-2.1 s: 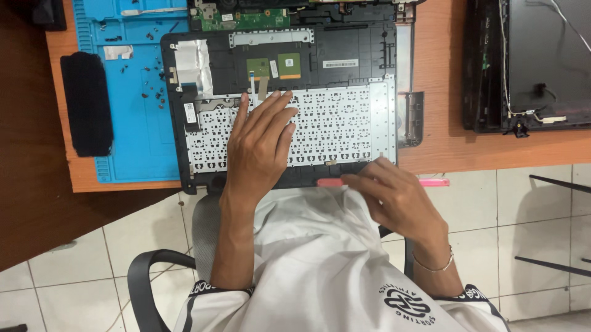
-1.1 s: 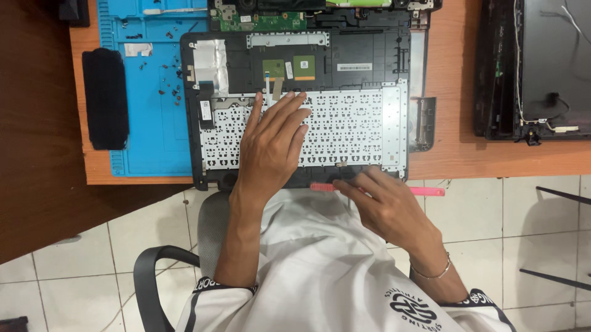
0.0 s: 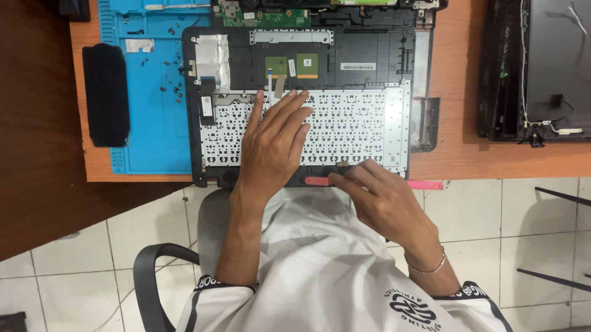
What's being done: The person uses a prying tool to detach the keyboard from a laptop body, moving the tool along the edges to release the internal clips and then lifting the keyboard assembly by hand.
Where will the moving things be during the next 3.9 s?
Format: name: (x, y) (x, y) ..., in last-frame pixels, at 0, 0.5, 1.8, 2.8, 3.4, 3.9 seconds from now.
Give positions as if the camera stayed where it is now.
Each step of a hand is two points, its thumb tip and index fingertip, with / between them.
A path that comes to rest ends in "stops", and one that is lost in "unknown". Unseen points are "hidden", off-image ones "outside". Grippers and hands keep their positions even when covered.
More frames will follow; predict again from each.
pink toothbrush: (374, 183) (373, 182) (369, 206) (340, 206) (342, 202) (340, 192)
left hand: (306, 128)/(308, 112) (299, 128)/(306, 112) (259, 199)/(259, 176) (258, 200)/(258, 177) (258, 202)/(257, 179) (253, 202)/(240, 180)
right hand: (357, 191)/(333, 174) (355, 192)/(332, 173) (351, 214)/(330, 195) (328, 214)/(304, 198) (328, 208)/(304, 192) (321, 198)/(300, 181)

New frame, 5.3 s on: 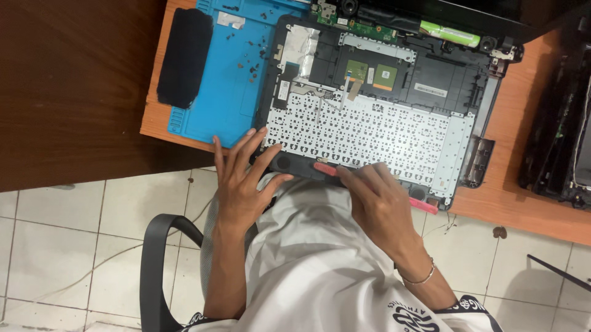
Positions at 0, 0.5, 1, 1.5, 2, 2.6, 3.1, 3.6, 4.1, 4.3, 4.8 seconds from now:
pink toothbrush: (376, 187) (369, 188) (363, 186) (357, 187) (355, 187) (350, 188) (344, 191) (339, 190) (338, 191) (346, 178) (338, 174)
left hand: (292, 177)/(280, 147) (293, 178)/(281, 147) (288, 175)/(275, 146) (287, 176)/(271, 148) (278, 172)/(270, 149) (279, 173)/(266, 149) (278, 173)/(266, 150) (268, 171)/(265, 150) (268, 172)/(265, 151) (269, 172)/(265, 151) (272, 172)/(257, 149)
right hand: (353, 191)/(338, 171) (349, 189)/(333, 170) (341, 186)/(327, 170) (338, 189)/(322, 172) (334, 189)/(319, 173) (329, 188)/(313, 174) (325, 191)/(309, 176) (324, 190)/(305, 172) (320, 193)/(302, 177) (323, 180)/(308, 165) (313, 177)/(301, 163)

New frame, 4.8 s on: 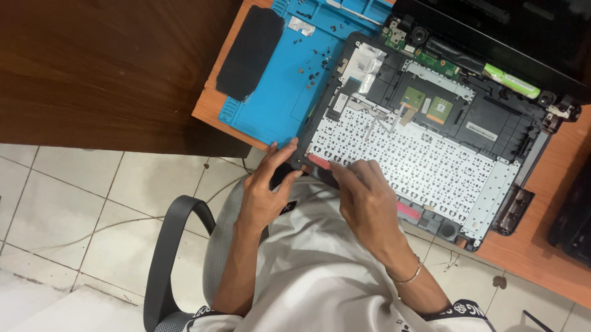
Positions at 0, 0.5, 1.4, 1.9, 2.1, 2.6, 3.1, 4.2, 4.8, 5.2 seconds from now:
pink toothbrush: (365, 186) (358, 184) (350, 185) (345, 177) (325, 177) (296, 185) (271, 199) (286, 210) (287, 210) (294, 211)
left hand: (299, 171)/(292, 145) (294, 172)/(288, 141) (289, 167)/(284, 142) (275, 168)/(278, 158) (296, 179)/(298, 173) (290, 164)/(290, 167) (292, 182)/(291, 179) (304, 192)/(301, 193) (306, 195)/(304, 195) (311, 195)/(309, 193)
right hand: (339, 183)/(331, 167) (334, 183)/(325, 167) (329, 187)/(316, 167) (336, 175)/(330, 156) (324, 181)/(323, 162) (326, 193)/(330, 168) (349, 198)/(355, 165) (352, 197)/(357, 164) stops

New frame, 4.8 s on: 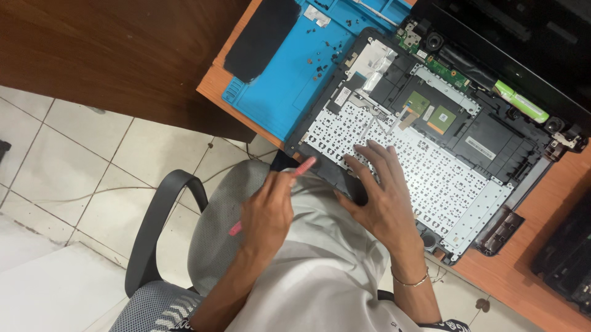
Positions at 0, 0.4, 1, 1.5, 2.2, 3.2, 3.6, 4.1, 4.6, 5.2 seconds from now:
pink toothbrush: (272, 195) (279, 196) (273, 199) (275, 201) (262, 183) (251, 186) (251, 180) (242, 173) (246, 168) (236, 170)
left hand: (293, 183)/(291, 183) (298, 183)/(296, 181) (291, 181)/(289, 183) (298, 185)/(295, 184) (284, 166)/(280, 165) (269, 172)/(267, 176) (272, 164)/(268, 167) (265, 157)/(264, 156) (270, 154)/(269, 151) (264, 155)/(264, 156)

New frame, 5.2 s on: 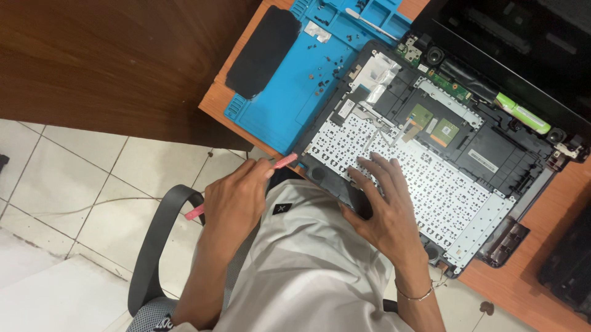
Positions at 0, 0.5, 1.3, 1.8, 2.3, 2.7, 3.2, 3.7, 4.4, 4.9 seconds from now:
pink toothbrush: (241, 185) (246, 181) (246, 184) (248, 182) (259, 174) (263, 176) (253, 201) (252, 198) (233, 201) (240, 197)
left hand: (268, 170)/(268, 170) (272, 163)/(271, 156) (271, 168)/(271, 161) (272, 168)/(276, 152) (278, 158)/(276, 152) (282, 160)/(281, 152) (271, 183)/(267, 185) (274, 180)/(274, 178) (261, 182)/(259, 180) (264, 179)/(261, 182)

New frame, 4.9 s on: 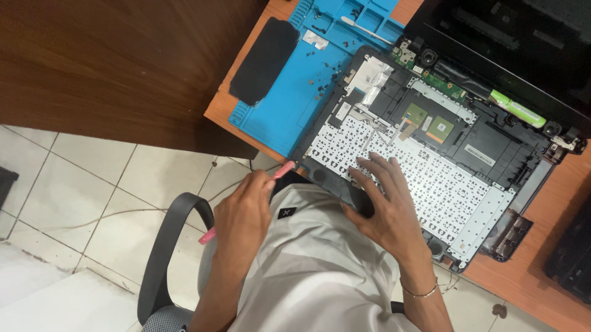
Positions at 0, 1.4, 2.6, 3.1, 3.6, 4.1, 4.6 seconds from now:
pink toothbrush: (247, 201) (265, 158) (268, 171) (270, 183) (272, 166) (273, 156) (286, 141)
left hand: (269, 183)/(266, 186) (286, 144)/(284, 145) (282, 155)/(280, 156) (283, 168)/(283, 166) (286, 155)/(288, 151) (286, 146)/(288, 140) (300, 130)/(301, 124)
right hand: (346, 208)/(350, 171) (343, 206)/(350, 170) (336, 177)/(348, 139) (334, 178)/(348, 139) (334, 179)/(347, 138) (332, 175)/(363, 113) (331, 175)/(364, 112)

